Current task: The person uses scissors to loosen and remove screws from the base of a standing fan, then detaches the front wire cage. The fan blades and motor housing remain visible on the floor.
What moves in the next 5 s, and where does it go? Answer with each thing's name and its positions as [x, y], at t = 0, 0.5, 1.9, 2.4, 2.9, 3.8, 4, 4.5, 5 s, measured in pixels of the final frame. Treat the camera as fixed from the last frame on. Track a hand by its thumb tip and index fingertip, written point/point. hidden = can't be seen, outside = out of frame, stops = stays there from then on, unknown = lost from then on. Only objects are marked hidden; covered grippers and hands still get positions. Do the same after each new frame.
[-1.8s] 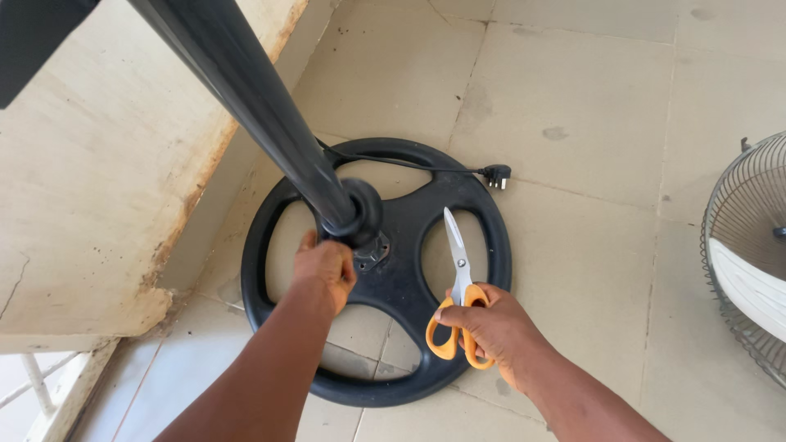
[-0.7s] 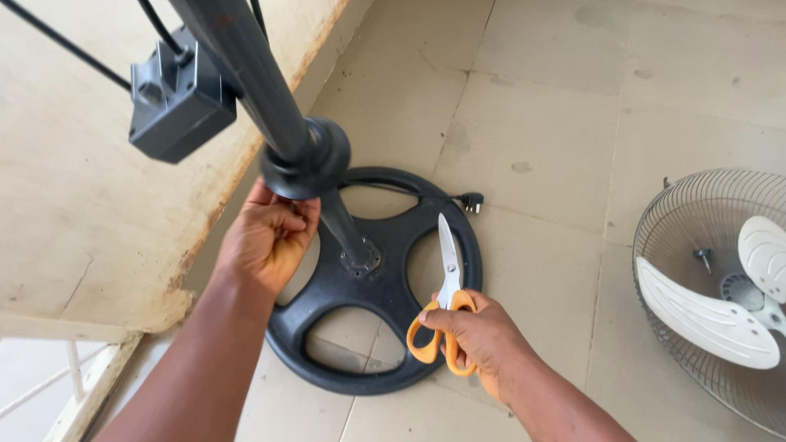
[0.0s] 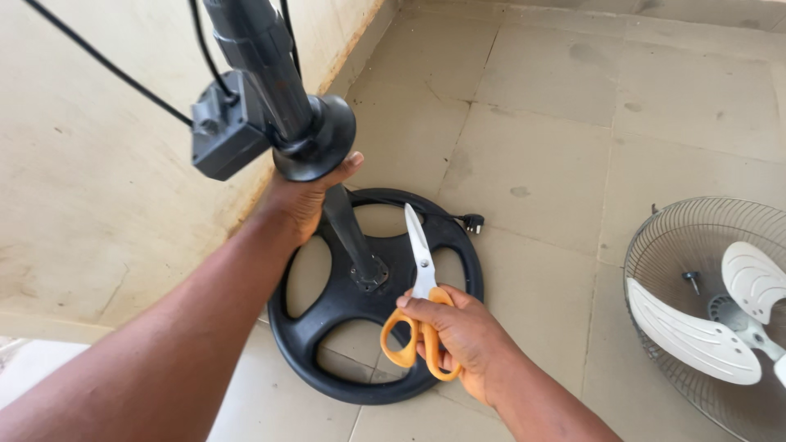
orange-handled scissors: [425, 290] [489, 317] [434, 315] [419, 302] [406, 298] [399, 302] [396, 294] [385, 290] [416, 295]
dark pedestal fan stand with round base: [314, 147] [327, 158] [407, 139] [412, 171] [404, 187] [420, 185] [418, 183] [412, 188] [411, 188]
left hand: [353, 163]/[335, 135] [373, 166]/[326, 145] [437, 166]/[426, 156] [422, 198]/[418, 179] [405, 222]/[407, 192] [405, 219]/[405, 203] [405, 220]/[404, 204] [399, 223]/[398, 212] [396, 221]/[398, 208]
right hand: [400, 301]/[405, 305] [463, 325]/[463, 328] [422, 336]/[450, 299] [410, 325]/[435, 287] [399, 319]/[424, 286] [385, 323]/[417, 290] [381, 313]/[414, 285] [383, 313]/[396, 275] [435, 323]/[420, 292]

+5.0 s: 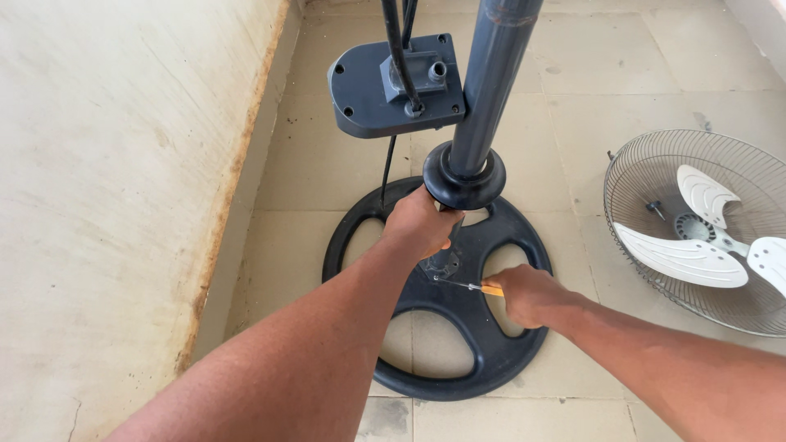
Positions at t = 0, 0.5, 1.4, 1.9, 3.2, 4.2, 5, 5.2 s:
orange-handled scissors: [486, 287] [455, 286] [489, 293] [480, 296] [481, 321] [457, 295] [447, 289] [471, 308]
right hand: [525, 307]/[485, 284] [479, 314]/[462, 278] [511, 320]/[495, 285] [495, 292]/[487, 284] [487, 331]/[488, 301] [473, 319]/[467, 293] [470, 330]/[473, 335] [506, 342]/[503, 342]

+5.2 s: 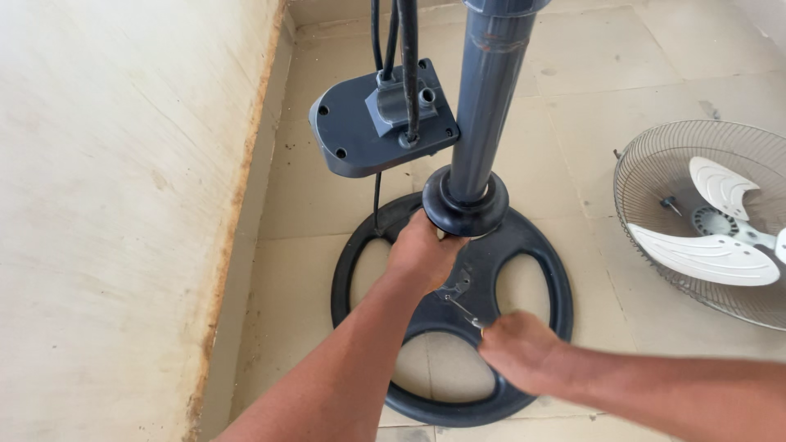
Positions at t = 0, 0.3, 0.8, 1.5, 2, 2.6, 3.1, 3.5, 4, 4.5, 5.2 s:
orange-handled scissors: [475, 323] [480, 298] [480, 302] [479, 326] [458, 341] [455, 339] [455, 332] [452, 327] [450, 281] [466, 287] [491, 297]
right hand: [513, 355]/[510, 356] [514, 314]/[478, 288] [492, 315]/[480, 301] [477, 329]/[474, 321] [464, 328]/[452, 333] [466, 327]/[451, 332] [462, 320]/[448, 328] [461, 317]/[445, 323] [436, 270]/[433, 280] [471, 324]/[468, 325] [504, 312]/[488, 294]

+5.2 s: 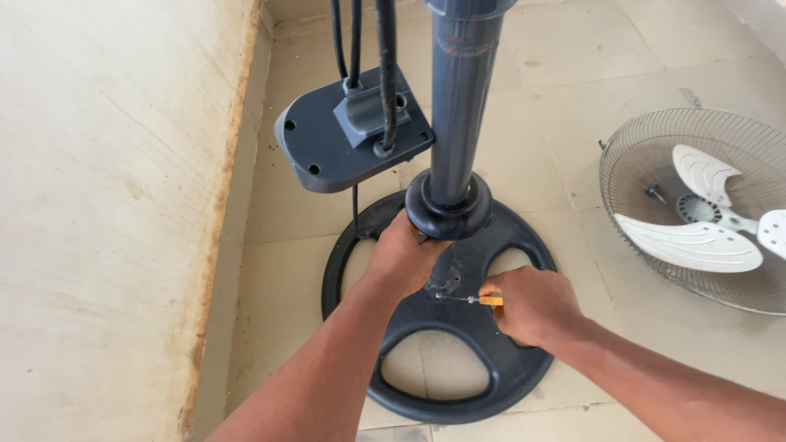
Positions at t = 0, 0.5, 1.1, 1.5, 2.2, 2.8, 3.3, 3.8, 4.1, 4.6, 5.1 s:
orange-handled scissors: [484, 300] [485, 287] [486, 283] [453, 314] [487, 306] [462, 288] [486, 277] [493, 282] [479, 277] [459, 319] [462, 307]
right hand: [497, 315]/[480, 296] [482, 299]/[484, 282] [497, 289]/[496, 247] [472, 304]/[454, 301] [491, 296]/[526, 278] [478, 302]/[460, 277] [474, 290]/[488, 253] [469, 302]/[522, 240] [484, 297]/[481, 226] [443, 350]/[459, 316] [445, 310]/[448, 302]

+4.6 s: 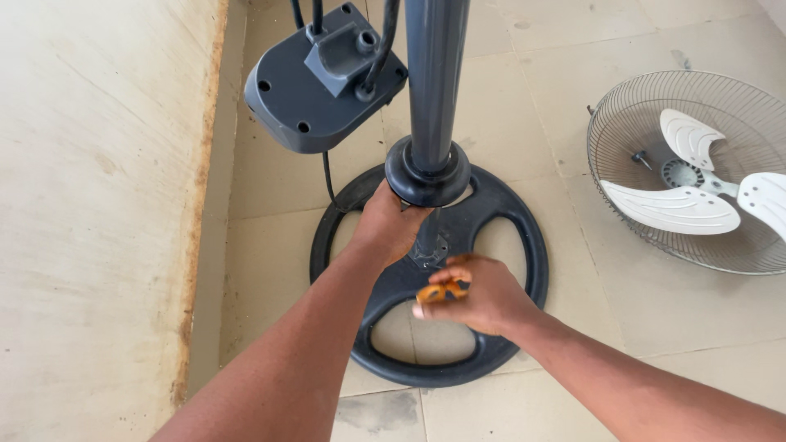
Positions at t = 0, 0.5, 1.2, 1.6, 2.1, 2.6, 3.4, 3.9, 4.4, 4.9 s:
orange-handled scissors: [438, 290] [442, 278] [447, 262] [455, 249] [454, 255] [453, 260] [454, 268] [496, 277] stops
dark pedestal fan stand with round base: [427, 171] [426, 174] [430, 156] [426, 158] [429, 155] [430, 155] [425, 153] [425, 153] [425, 140] [422, 146]
left hand: [433, 205]/[421, 183] [435, 206]/[424, 185] [443, 200]/[427, 186] [442, 199]/[427, 184] [443, 197]/[429, 183] [444, 197]/[427, 183] [440, 193]/[427, 182] [442, 194]/[428, 180] [442, 191]/[418, 180] [447, 185]/[421, 175]
right hand: [422, 319]/[439, 287] [425, 282]/[428, 274] [450, 280]/[446, 259] [458, 265]/[458, 225] [419, 270]/[443, 246] [466, 279]/[449, 234] [476, 282]/[452, 266] [503, 260]/[508, 261] [525, 269]/[524, 268] [525, 279]/[526, 275]

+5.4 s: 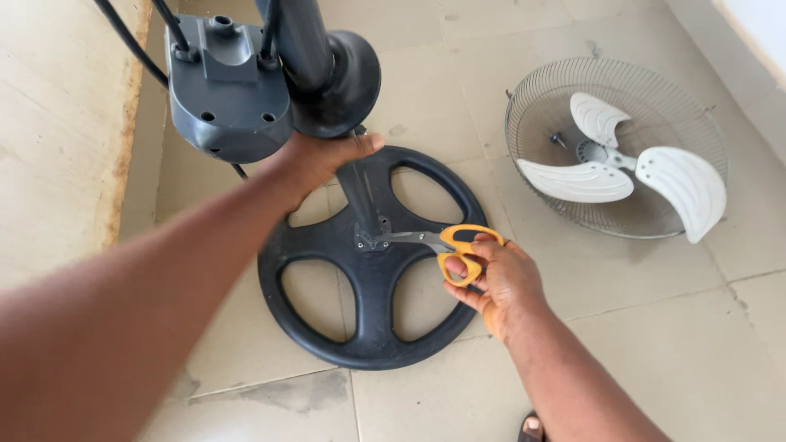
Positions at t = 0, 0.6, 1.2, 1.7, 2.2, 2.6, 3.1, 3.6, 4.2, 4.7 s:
orange-handled scissors: [448, 247] [429, 263] [439, 262] [420, 265] [417, 252] [405, 257] [405, 252] stops
dark pedestal fan stand with round base: [329, 98] [358, 89] [353, 73] [382, 73] [362, 154] [368, 131] [357, 146] stops
left hand: [387, 145]/[362, 126] [405, 120]/[381, 88] [410, 97]/[390, 79] [414, 108]/[397, 93] [384, 120]/[382, 120] [384, 129]/[377, 119] [380, 173]/[363, 154] [376, 178]/[357, 159] stops
right hand: [480, 243]/[476, 239] [456, 260]/[456, 253] [454, 260]/[455, 248] [428, 286]/[427, 247] [423, 238]/[426, 243] [411, 244]/[409, 248] [415, 239]/[406, 245] [409, 237]/[400, 245] [409, 236]/[399, 243] [414, 237]/[405, 247]

